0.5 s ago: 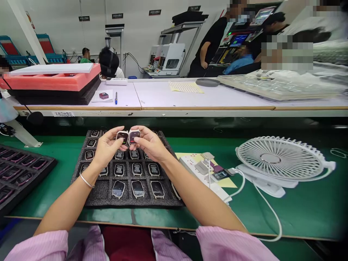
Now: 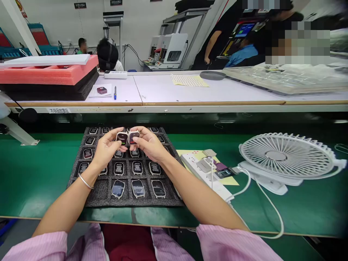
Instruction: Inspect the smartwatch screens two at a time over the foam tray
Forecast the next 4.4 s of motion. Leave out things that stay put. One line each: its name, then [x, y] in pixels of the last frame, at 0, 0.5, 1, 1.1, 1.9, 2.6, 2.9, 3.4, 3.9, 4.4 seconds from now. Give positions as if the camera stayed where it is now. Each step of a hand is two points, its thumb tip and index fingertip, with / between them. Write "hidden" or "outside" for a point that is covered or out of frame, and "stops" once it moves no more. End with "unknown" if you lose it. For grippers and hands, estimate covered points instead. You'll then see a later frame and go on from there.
silver smartwatch body: [122, 138] [121, 139] [120, 140] [120, 141] [122, 144] [118, 144] [98, 160] [82, 192] stops
silver smartwatch body: [134, 138] [133, 137] [133, 139] [133, 141] [134, 144] [132, 144] [122, 157] [100, 190] stops
left hand: [122, 141]/[123, 129] [122, 139]/[121, 129] [120, 144]/[120, 132] [121, 146]/[120, 133] [121, 143]/[122, 137] [125, 149]/[121, 136] [101, 170]/[101, 149] [82, 198]/[85, 178] [78, 196]/[80, 184] [76, 195]/[81, 183]
right hand: [132, 139]/[131, 132] [134, 145]/[130, 132] [134, 146]/[131, 133] [134, 146]/[131, 134] [134, 146]/[131, 138] [132, 147]/[129, 138] [119, 168]/[116, 149] [98, 198]/[96, 183] [112, 194]/[109, 184] [100, 197]/[102, 183]

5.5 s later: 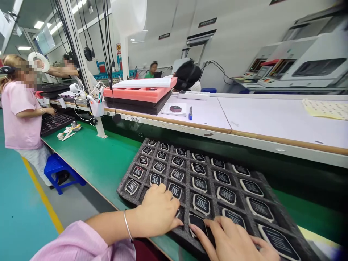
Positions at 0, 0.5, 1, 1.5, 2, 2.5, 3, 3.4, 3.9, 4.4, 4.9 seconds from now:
silver smartwatch body: [177, 213] [182, 207] [201, 168] [187, 167] [183, 165] [186, 166] stops
silver smartwatch body: [198, 224] [208, 194] [216, 167] [204, 174] [206, 172] [208, 172] [205, 171] [207, 174] stops
left hand: [185, 227]/[172, 207] [188, 222]/[186, 201] [226, 187]/[210, 175] [195, 176]/[191, 164] [189, 169]/[187, 159] [192, 171]/[189, 160] [193, 173]/[189, 160] [188, 172]/[185, 159] [189, 172]/[188, 161] stops

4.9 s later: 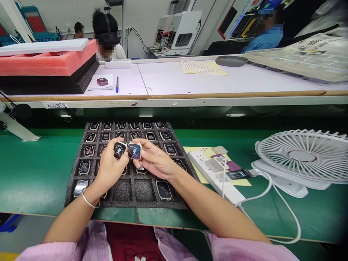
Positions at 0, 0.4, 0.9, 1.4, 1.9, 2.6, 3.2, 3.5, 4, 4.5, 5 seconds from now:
silver smartwatch body: [120, 150] [120, 149] [120, 149] [120, 148] [125, 147] [127, 148] [120, 148] stops
silver smartwatch body: [134, 151] [134, 150] [134, 151] [135, 149] [140, 145] [140, 147] [135, 149] stops

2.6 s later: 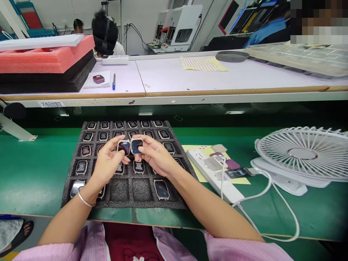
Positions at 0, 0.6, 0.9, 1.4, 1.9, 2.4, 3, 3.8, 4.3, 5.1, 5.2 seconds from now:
silver smartwatch body: [124, 147] [117, 148] [116, 147] [117, 148] [116, 148] [117, 148] [117, 148] [117, 148] [117, 148] [123, 147] [124, 147]

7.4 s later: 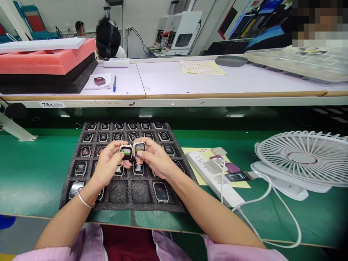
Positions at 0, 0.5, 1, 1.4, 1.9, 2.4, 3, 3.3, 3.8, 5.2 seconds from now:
silver smartwatch body: [126, 152] [125, 152] [125, 150] [124, 149] hidden [105, 180] [122, 152] [121, 151] [125, 153] [125, 154]
silver smartwatch body: [140, 149] [139, 150] [138, 149] [137, 148] [134, 156] hidden [139, 151] stops
right hand: [136, 153]/[135, 143] [136, 152]/[134, 143] [138, 155]/[134, 142] [137, 154]/[134, 142] [136, 169]/[130, 144] unknown

